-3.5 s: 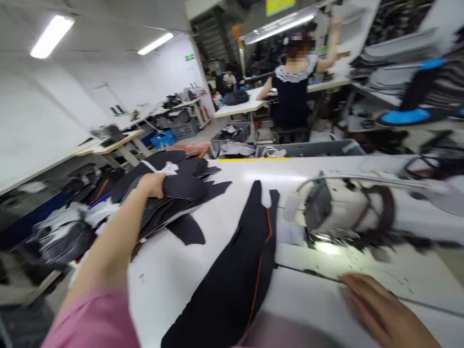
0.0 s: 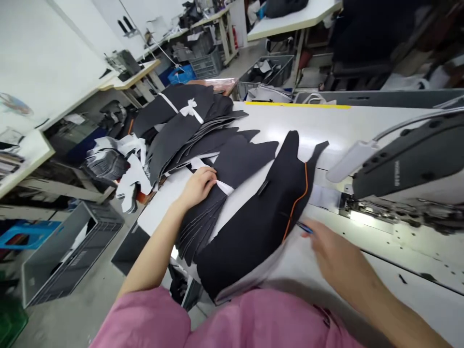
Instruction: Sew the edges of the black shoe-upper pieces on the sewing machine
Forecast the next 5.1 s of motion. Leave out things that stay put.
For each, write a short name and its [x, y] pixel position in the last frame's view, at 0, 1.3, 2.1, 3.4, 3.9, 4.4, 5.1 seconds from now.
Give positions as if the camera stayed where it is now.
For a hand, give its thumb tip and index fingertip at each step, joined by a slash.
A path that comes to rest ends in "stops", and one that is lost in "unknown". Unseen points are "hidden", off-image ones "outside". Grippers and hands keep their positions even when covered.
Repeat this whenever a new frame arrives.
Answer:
black shoe upper with orange piping: [260, 222] [260, 222] [260, 222] [260, 222] [260, 222] [260, 222] [250, 238]
blue thread snips: hidden hidden [267, 219] [281, 215] [356, 250] outside outside
thick stack of dark grey fabric pieces: [221, 189] [213, 191] [219, 190] [215, 201] [166, 107] [174, 132] [174, 132]
thin stack of dark grey fabric pieces: hidden hidden hidden hidden [218, 198] [217, 195] [191, 185]
white fabric tie strip: [223, 188] [220, 185] [196, 171] stops
left hand: [215, 180]/[216, 182] [215, 175]/[215, 177] [228, 191]/[218, 171] [233, 199]/[227, 183] [176, 120]/[158, 94] [240, 154]/[232, 144] [230, 156]/[221, 135]

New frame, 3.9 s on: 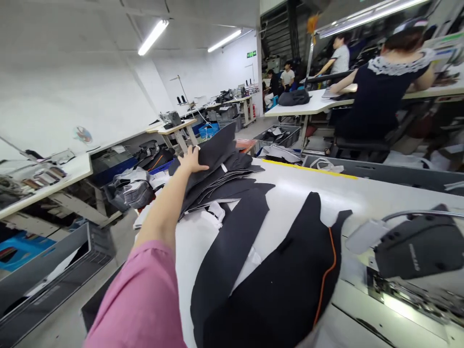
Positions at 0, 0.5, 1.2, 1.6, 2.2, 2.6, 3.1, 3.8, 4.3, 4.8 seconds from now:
black shoe upper with orange piping: [286, 280] [286, 280] [267, 307] [269, 303] outside outside outside outside outside outside
thick stack of dark grey fabric pieces: [205, 159] [205, 176] stops
thin stack of dark grey fabric pieces: [231, 246] [231, 244] [210, 228] [226, 214] stops
curved dark grey fabric piece: hidden hidden hidden [225, 218] [272, 263] [283, 263] [290, 263] [296, 266] [304, 263] [314, 266]
left hand: [209, 168]/[201, 149] [260, 207]/[253, 196] [251, 207]/[246, 187] [243, 208]/[242, 192] [341, 294]/[363, 285] [362, 301]/[378, 293] [380, 307]/[389, 299] [380, 315]/[385, 310] [382, 319]/[380, 304] [402, 329]/[380, 316]

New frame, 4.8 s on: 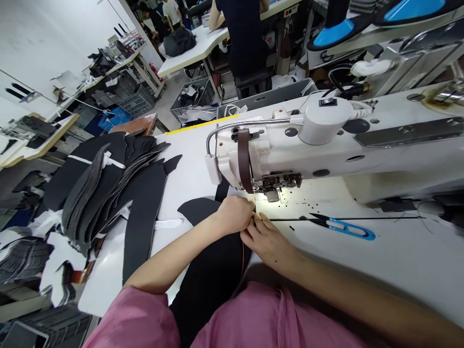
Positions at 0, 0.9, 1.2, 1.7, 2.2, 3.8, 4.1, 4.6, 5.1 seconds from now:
black shoe upper with orange piping: [216, 269] [217, 258] [217, 246] [222, 207] [220, 195] [207, 175] [204, 172] [199, 176] [192, 169]
left hand: [252, 211]/[247, 211] [249, 214]/[248, 210] [251, 212]/[250, 209] [247, 216]/[250, 211] [245, 212]/[250, 207] [241, 189]/[241, 195] [241, 186]/[242, 190] [183, 198]/[189, 193] [76, 245]/[73, 248]
right hand: [251, 237]/[244, 229] [252, 236]/[248, 227] [252, 233]/[248, 224] [255, 232]/[250, 235] [250, 241]/[249, 226] [230, 240]/[229, 205] [229, 234]/[227, 201] [229, 229]/[217, 208] [189, 163]/[189, 149]

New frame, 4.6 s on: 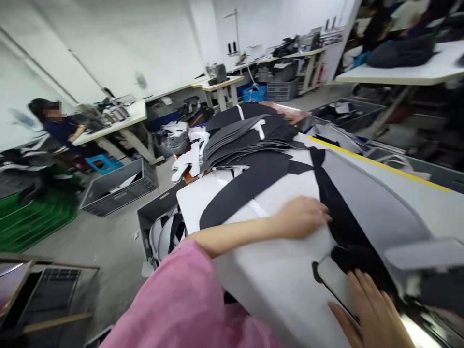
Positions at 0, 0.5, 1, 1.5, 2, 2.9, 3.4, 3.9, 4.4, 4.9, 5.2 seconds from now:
black shoe upper with orange piping: [355, 217] [339, 197] [280, 237] [319, 273] [336, 294] [358, 282] [373, 290] [374, 293] [374, 288] [389, 279] [392, 271]
small white fabric piece: hidden [187, 163] [200, 157] [329, 236] [361, 287] [370, 295] [393, 304] [385, 308] [381, 306] hidden hidden
left hand: [315, 218]/[319, 217] [201, 159]/[198, 159] [203, 145]/[201, 143] [343, 271]/[352, 269] [393, 288]/[388, 273] [388, 281]/[396, 277] [375, 324]/[405, 332] [375, 344]/[399, 346] outside [396, 326]/[416, 339] [393, 318]/[406, 331]
right hand: [336, 303]/[350, 271] [349, 192]/[361, 179] [340, 231]/[321, 213] [358, 322]/[343, 313] [384, 344]/[370, 325] outside/[383, 334] outside/[372, 330] outside/[371, 344] outside/[370, 341] outside/[392, 328] outside/[391, 328]

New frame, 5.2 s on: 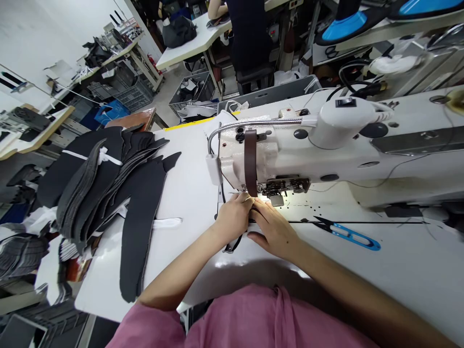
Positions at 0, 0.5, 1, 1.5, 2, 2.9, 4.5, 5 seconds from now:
black shoe upper with orange piping: [231, 186] [229, 181] [229, 175] [224, 166] [198, 179] [223, 169] hidden hidden
left hand: [243, 209]/[253, 207] [244, 204]/[251, 204] [247, 201]/[249, 198] [237, 195]/[241, 194] [247, 214]/[251, 205] [246, 210]/[251, 205] unknown
right hand: [249, 233]/[248, 214] [250, 232]/[248, 214] [272, 205]/[275, 197] [249, 214]/[243, 214] [264, 214]/[258, 218] [252, 221]/[246, 215] unknown

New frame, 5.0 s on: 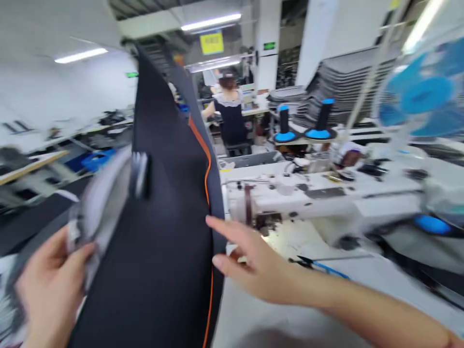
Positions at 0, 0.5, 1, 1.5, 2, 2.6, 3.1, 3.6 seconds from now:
black shoe upper with orange piping: hidden [161, 323] [176, 282] [181, 300] [203, 332] [208, 327] [212, 323] [211, 323]
curved dark grey fabric piece: hidden hidden [129, 240] [136, 262] [174, 269] [180, 268] [185, 263] [187, 259]
right hand: [221, 265]/[210, 222] [209, 267]/[197, 259] [214, 239]/[206, 234] [218, 251]/[208, 242] [243, 284]/[229, 269] [245, 285]/[233, 268] [245, 284]/[234, 265] [248, 278]/[238, 263]

